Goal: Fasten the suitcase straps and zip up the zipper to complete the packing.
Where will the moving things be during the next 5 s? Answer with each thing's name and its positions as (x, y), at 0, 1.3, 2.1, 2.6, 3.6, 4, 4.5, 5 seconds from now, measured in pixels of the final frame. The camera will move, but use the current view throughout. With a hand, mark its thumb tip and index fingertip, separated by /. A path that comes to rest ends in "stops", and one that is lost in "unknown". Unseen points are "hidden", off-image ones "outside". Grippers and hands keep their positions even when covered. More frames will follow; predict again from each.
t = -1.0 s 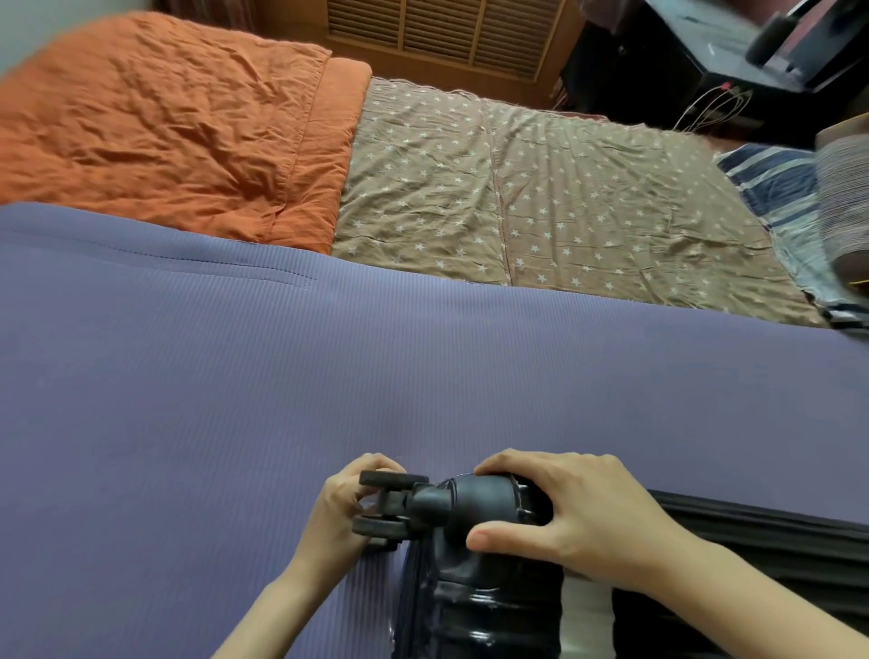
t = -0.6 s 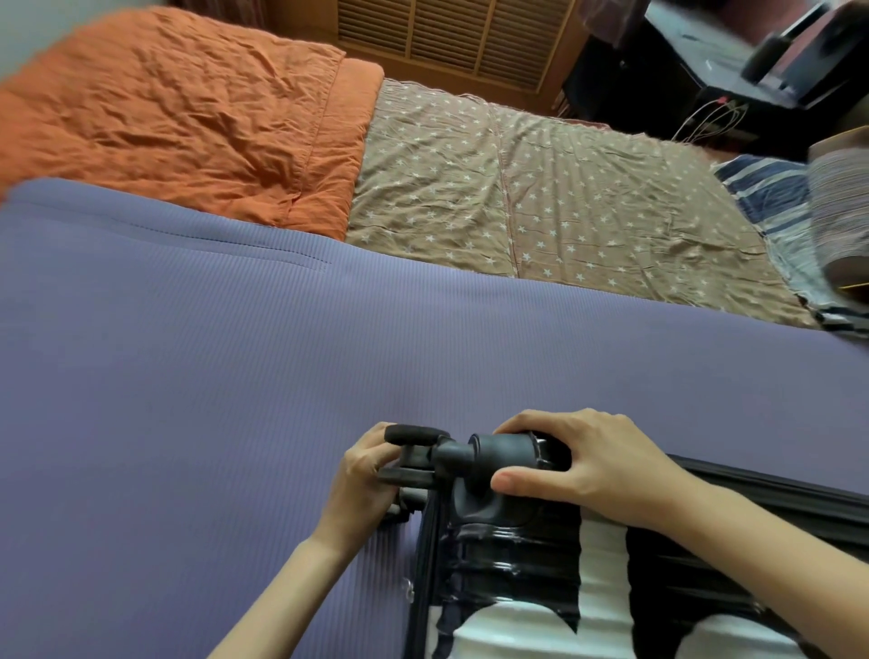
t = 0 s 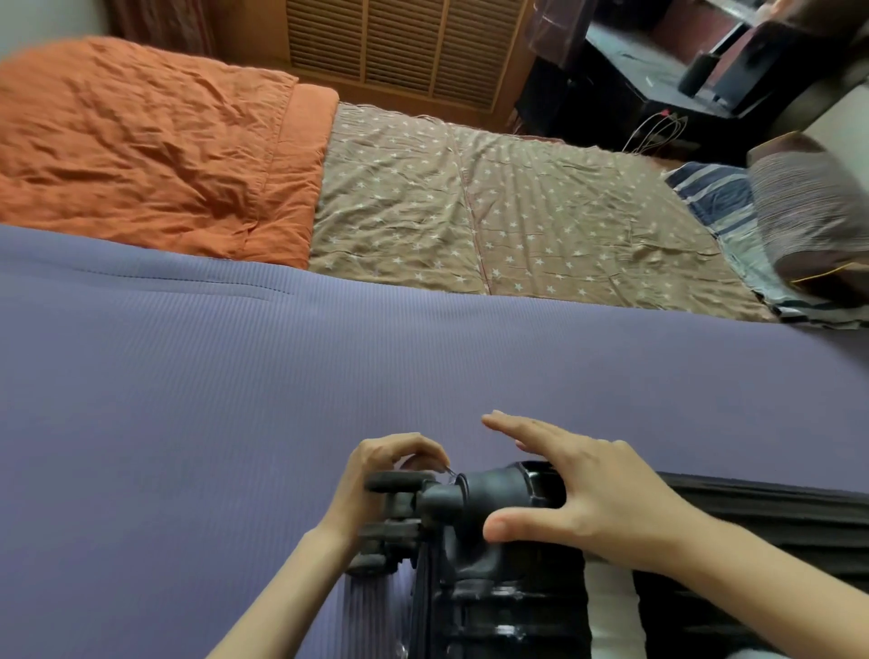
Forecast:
metal suitcase zipper pull: (449, 472) (437, 479) (415, 526) (399, 559) (400, 644) (396, 655) (395, 647) outside
left hand: (432, 469)/(442, 468) (430, 472)/(430, 474) (406, 499)/(420, 502) (374, 549)/(396, 558) outside/(396, 637) (374, 657)/(401, 658) (389, 644)/(395, 646) outside/(391, 645)
right hand: (488, 540)/(468, 407) (489, 499)/(481, 450) (508, 497)/(481, 448) (494, 512)/(483, 471) (498, 623)/(458, 456) (492, 613)/(457, 467) (490, 599)/(455, 466) (492, 597)/(457, 465)

